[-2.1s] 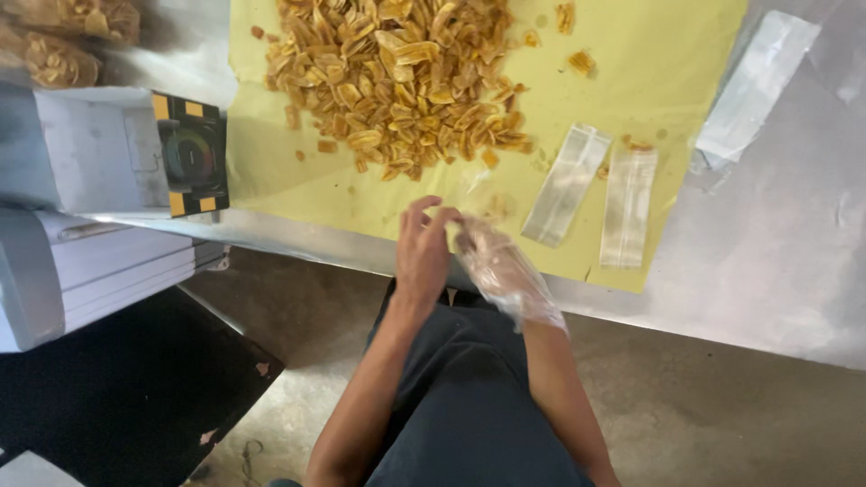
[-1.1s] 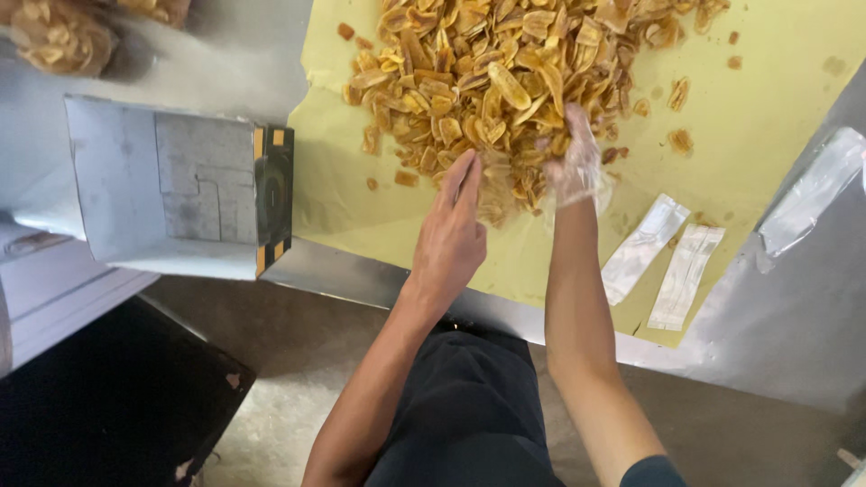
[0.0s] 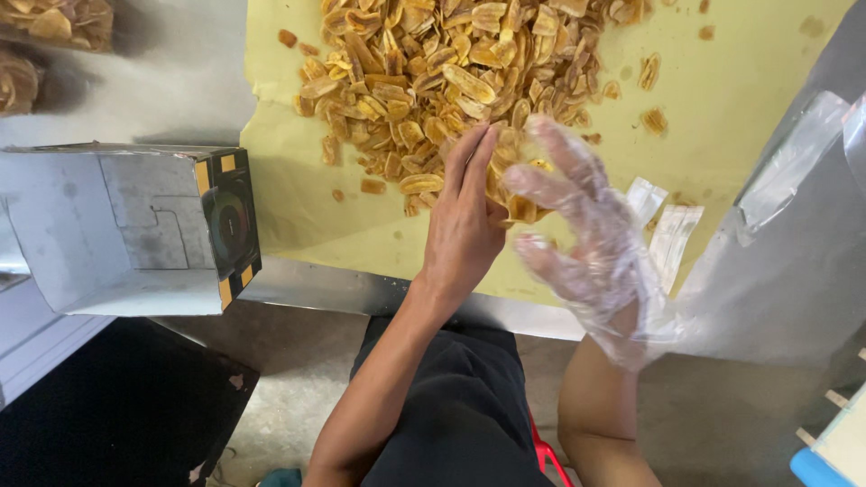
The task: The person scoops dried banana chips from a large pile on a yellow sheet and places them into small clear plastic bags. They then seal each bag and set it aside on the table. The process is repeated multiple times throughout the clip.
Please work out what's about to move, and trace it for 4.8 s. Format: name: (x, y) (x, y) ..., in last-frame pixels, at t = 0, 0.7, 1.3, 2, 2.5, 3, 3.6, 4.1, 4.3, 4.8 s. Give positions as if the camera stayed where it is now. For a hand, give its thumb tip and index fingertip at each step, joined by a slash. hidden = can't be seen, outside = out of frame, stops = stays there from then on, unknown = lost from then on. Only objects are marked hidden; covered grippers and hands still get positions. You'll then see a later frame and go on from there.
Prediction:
small clear plastic bag: (511, 192) (496, 169) (516, 153) (540, 164) (535, 180) (534, 197) (530, 262) (518, 307) (514, 294) (387, 279)
handful of banana chips: hidden (547, 36) (673, 99) (590, 138) hidden hidden hidden hidden hidden hidden
left hand: (485, 215)/(491, 132) (481, 202)/(477, 129) (515, 186)/(509, 98) (532, 188)/(525, 106) (501, 211)/(527, 138) (518, 219)/(504, 170) (548, 300)/(541, 288) (493, 321)/(489, 295) (490, 304)/(488, 285) (357, 305)/(337, 279)
right hand: (522, 240)/(523, 184) (492, 83)/(528, 1) (653, 135)/(748, 123) (602, 130)/(641, 124) (565, 171)/(577, 166) (585, 226)/(587, 246) (586, 300)/(593, 309) (562, 324)/(563, 327) (535, 318)/(546, 316) (506, 341)/(511, 335)

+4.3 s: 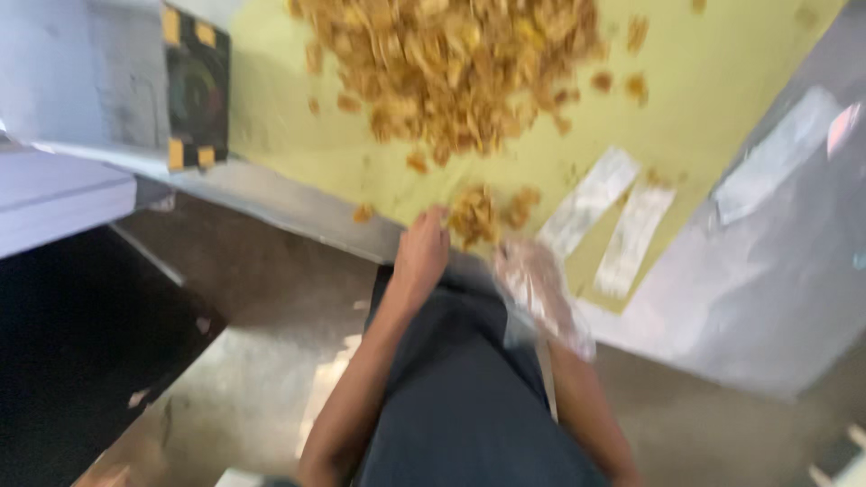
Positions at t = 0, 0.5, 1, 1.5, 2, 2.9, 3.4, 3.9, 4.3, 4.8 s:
small clear plastic bag: (472, 218) (346, 170) (320, 149) (341, 154) stops
small clear plastic bag: hidden hidden hidden hidden (601, 176) (625, 209) (658, 249) (655, 260) stops
single banana chip: (363, 212) (363, 212) (358, 192) (353, 173) hidden hidden hidden hidden hidden hidden
left hand: (446, 222)/(446, 201) (308, 183)/(296, 158) (345, 183)/(321, 167) (359, 182)/(333, 166) (583, 200)/(569, 158) (596, 214)/(600, 219) (642, 263)/(647, 258) (637, 279)/(641, 278) (641, 293)/(644, 285) (648, 299)/(648, 290)
right hand: (490, 247)/(503, 250) (443, 231)/(453, 237) (580, 258)/(589, 258) (600, 326)/(598, 323) (626, 307)/(627, 300) (663, 254)/(651, 247) (711, 278)/(710, 271) (711, 294)/(715, 287) (715, 298)/(718, 289) (713, 301)/(719, 292)

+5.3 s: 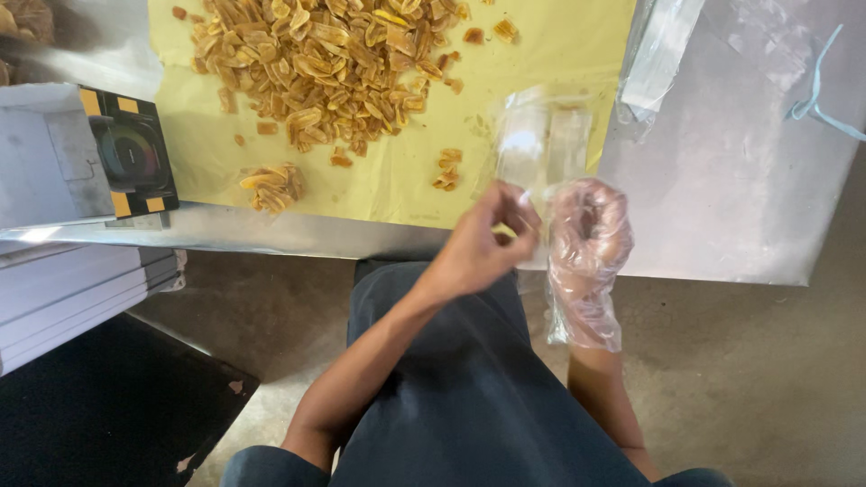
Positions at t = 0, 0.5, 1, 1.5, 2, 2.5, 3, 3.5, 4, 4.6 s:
small clear plastic bag: (528, 169) (493, 191) (483, 190) (502, 197) (502, 188) (487, 188) (488, 183) (493, 161) (416, 183) (341, 142)
left hand: (529, 239)/(523, 213) (496, 202)/(470, 184) (489, 202)/(466, 185) (515, 219)/(469, 178) (471, 195)/(445, 168) (449, 216)/(479, 180) (489, 234)/(502, 179) (489, 251)/(512, 202) (383, 200)/(372, 146) (339, 189)/(318, 133)
right hand: (565, 197)/(578, 188) (496, 247)/(502, 228) (492, 241)/(496, 245) (516, 215)/(519, 231) (530, 209)/(527, 232) (511, 210)/(525, 224) (491, 213)/(479, 189) (487, 150)/(482, 129) (437, 192)/(437, 188) (395, 31)/(437, 6)

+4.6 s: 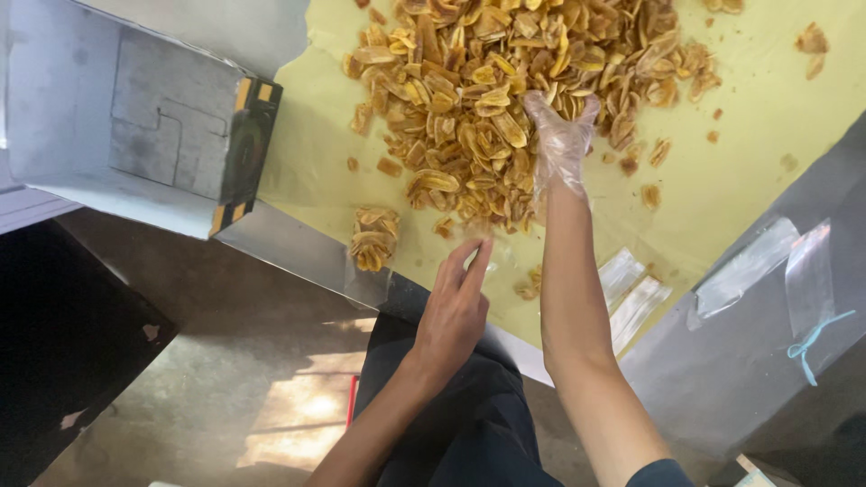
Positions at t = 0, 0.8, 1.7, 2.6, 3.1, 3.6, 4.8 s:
small clear plastic bag: (490, 243) (525, 164) (519, 148) (535, 141) (510, 146) (502, 151) (510, 191)
handful of banana chips: (560, 103) (595, 183) hidden hidden hidden hidden hidden
handful of banana chips: hidden hidden (581, 72) (635, 155) (538, 153) hidden hidden
left hand: (473, 297)/(485, 240) (529, 215)/(557, 144) (533, 200)/(548, 130) (540, 191)/(556, 117) (493, 165)/(514, 101) (482, 182)/(500, 117) (510, 227)/(526, 167)
right hand: (546, 96)/(589, 83) (546, 186)/(595, 161) (562, 77)/(598, 48) (580, 180)/(632, 152) (600, 174)/(634, 143) (499, 187)/(526, 155) (553, 212)/(570, 201)

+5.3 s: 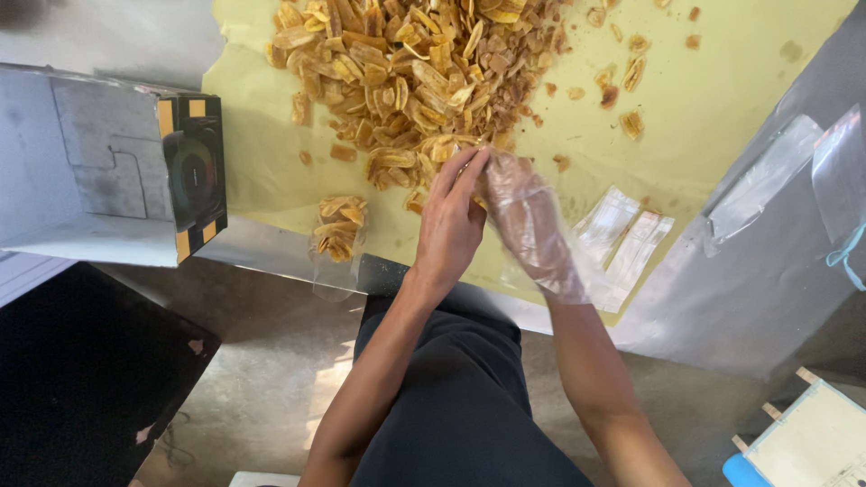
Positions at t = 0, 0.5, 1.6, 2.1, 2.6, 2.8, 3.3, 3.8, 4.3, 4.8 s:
small clear plastic bag: (338, 229) (338, 229) (338, 229) (338, 229) (338, 229) (338, 229) (338, 229) (338, 229) (356, 234) (361, 230)
small clear plastic bag: (467, 169) (471, 171) (463, 174) (505, 300) (456, 297) (445, 285) (405, 267) (400, 274) stops
small cluster of banana chip pieces: (523, 244) (523, 244) (523, 244) (523, 244) (523, 244) (523, 244) (531, 223) (484, 237) (337, 297) (327, 292)
left hand: (469, 206)/(482, 151) (465, 198)/(470, 139) (456, 204)/(458, 147) (478, 318)/(494, 267) (438, 327)/(447, 299) (432, 324)/(430, 290) (395, 293)/(377, 265) (391, 326)/(366, 304) (328, 257)/(324, 259) (331, 256)/(327, 255)
right hand: (488, 187)/(481, 156) (580, 182)/(596, 152) (515, 164)/(554, 147) (544, 296)/(557, 311) (493, 315)/(503, 315) (477, 304)/(487, 306) (529, 228)/(523, 209) (471, 246)/(483, 228) (351, 299)/(337, 284) (355, 278)/(339, 271)

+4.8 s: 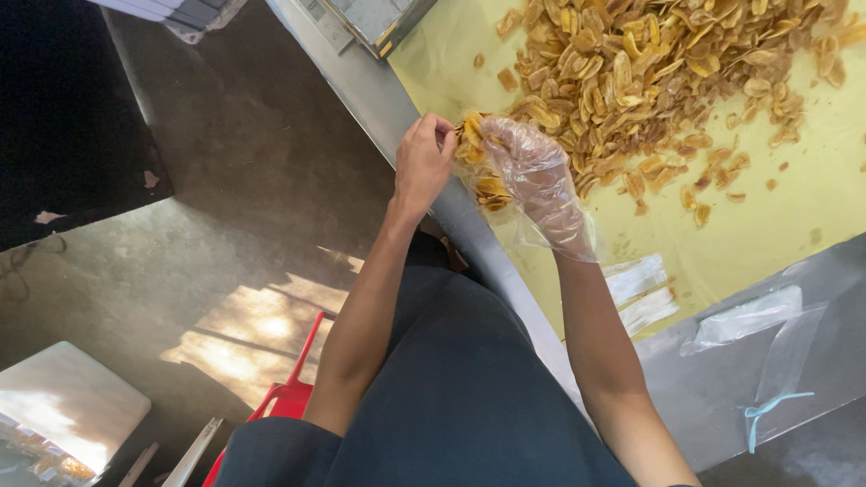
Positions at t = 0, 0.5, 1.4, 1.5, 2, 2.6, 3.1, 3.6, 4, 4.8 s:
small clear plastic bag: (470, 141) (473, 142) (474, 148) (480, 145) (491, 97) stops
small clear plastic bag: hidden hidden hidden hidden (610, 274) (631, 298) (670, 352) (676, 333) (731, 392) (749, 408)
left hand: (451, 132)/(446, 130) (481, 142)/(469, 113) (463, 128)/(451, 120) (470, 130)/(458, 120) (611, 197)/(590, 187) (611, 277)/(603, 265) (648, 329)/(646, 316) (663, 331)/(659, 319) (706, 365)/(696, 363) (719, 392)/(706, 382)
right hand: (490, 146)/(491, 129) (496, 157)/(496, 143) (502, 156)/(505, 125) (517, 154)/(522, 127) (603, 252)/(630, 264) (627, 312)/(623, 308) (668, 367)/(653, 344) (669, 358)/(678, 348) (729, 393)/(737, 386) (730, 411)/(742, 402)

